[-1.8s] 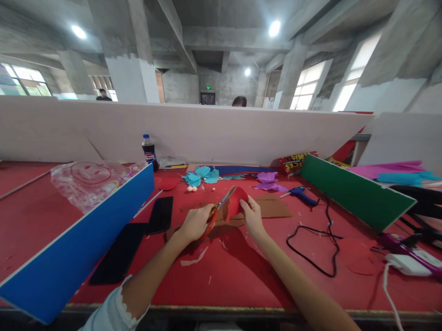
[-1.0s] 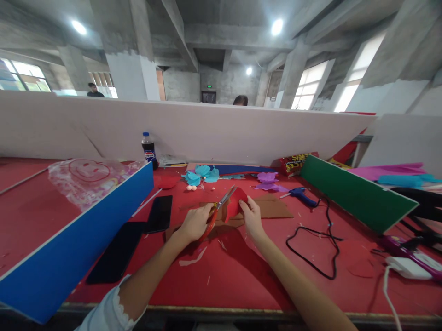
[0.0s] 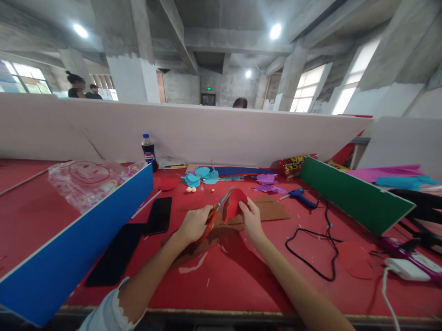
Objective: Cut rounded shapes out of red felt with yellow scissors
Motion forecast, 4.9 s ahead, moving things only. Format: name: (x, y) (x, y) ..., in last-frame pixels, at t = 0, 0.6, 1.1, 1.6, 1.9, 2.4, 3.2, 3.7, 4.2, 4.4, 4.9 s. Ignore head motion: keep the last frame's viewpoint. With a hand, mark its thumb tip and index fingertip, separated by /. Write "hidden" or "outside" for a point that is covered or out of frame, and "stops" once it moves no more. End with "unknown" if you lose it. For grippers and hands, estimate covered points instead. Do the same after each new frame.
left hand: (210, 221)/(213, 211) (210, 220)/(216, 206) (210, 221)/(216, 210) (210, 222)/(216, 212) (210, 221)/(215, 212) (204, 218)/(210, 202) (203, 223)/(214, 211) (204, 224)/(215, 213) (204, 224)/(212, 216) stops
right hand: (241, 203)/(237, 199) (240, 203)/(236, 201) (239, 204)/(234, 202) (239, 204)/(235, 203) (239, 204)/(235, 202) (240, 204)/(235, 204) (242, 206)/(238, 208) stops

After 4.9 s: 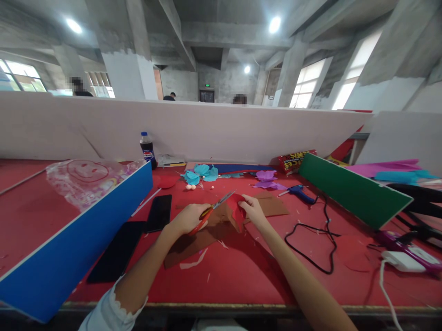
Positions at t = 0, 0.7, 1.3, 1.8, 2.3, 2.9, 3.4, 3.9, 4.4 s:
yellow and orange scissors: (213, 207) (210, 203) (212, 207) (213, 208) (212, 207) (208, 202) (208, 214) (202, 222) (205, 220)
rounded red felt piece: (235, 205) (234, 205) (236, 206) (236, 206) (237, 205) (236, 198) (228, 204) stops
long brown felt sheet: (220, 219) (220, 220) (221, 220) (221, 220) (221, 220) (220, 221) (217, 226) (218, 227) (218, 230)
left hand: (206, 221)/(212, 214) (203, 217)/(209, 208) (206, 219)/(213, 210) (206, 221)/(212, 213) (206, 219)/(210, 210) (208, 211)/(200, 209) (212, 209)/(211, 212) (219, 213)/(217, 215) (219, 217)/(219, 219)
right hand: (241, 204)/(238, 205) (240, 204)/(238, 207) (243, 205)/(241, 208) (242, 206)/(239, 207) (241, 203)/(239, 205) (240, 199)/(236, 196) (232, 204)/(228, 202) (230, 205)/(225, 203) (227, 210)/(223, 207)

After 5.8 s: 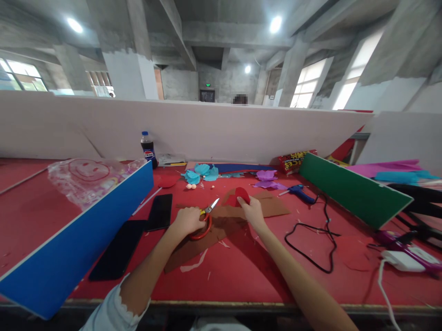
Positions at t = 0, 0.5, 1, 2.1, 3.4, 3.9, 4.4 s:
rounded red felt piece: (242, 196) (254, 191) (250, 191) stops
left hand: (204, 222)/(198, 218) (196, 216)/(197, 212) (204, 215)/(209, 204) (201, 217)/(208, 207) stops
right hand: (240, 198)/(239, 202) (251, 191)/(248, 193) (247, 193)/(247, 197) stops

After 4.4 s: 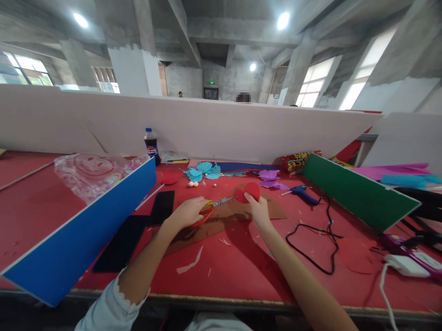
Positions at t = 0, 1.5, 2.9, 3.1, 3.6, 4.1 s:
yellow and orange scissors: (213, 205) (224, 206) stops
left hand: (202, 214)/(210, 207) (217, 216)/(217, 209) stops

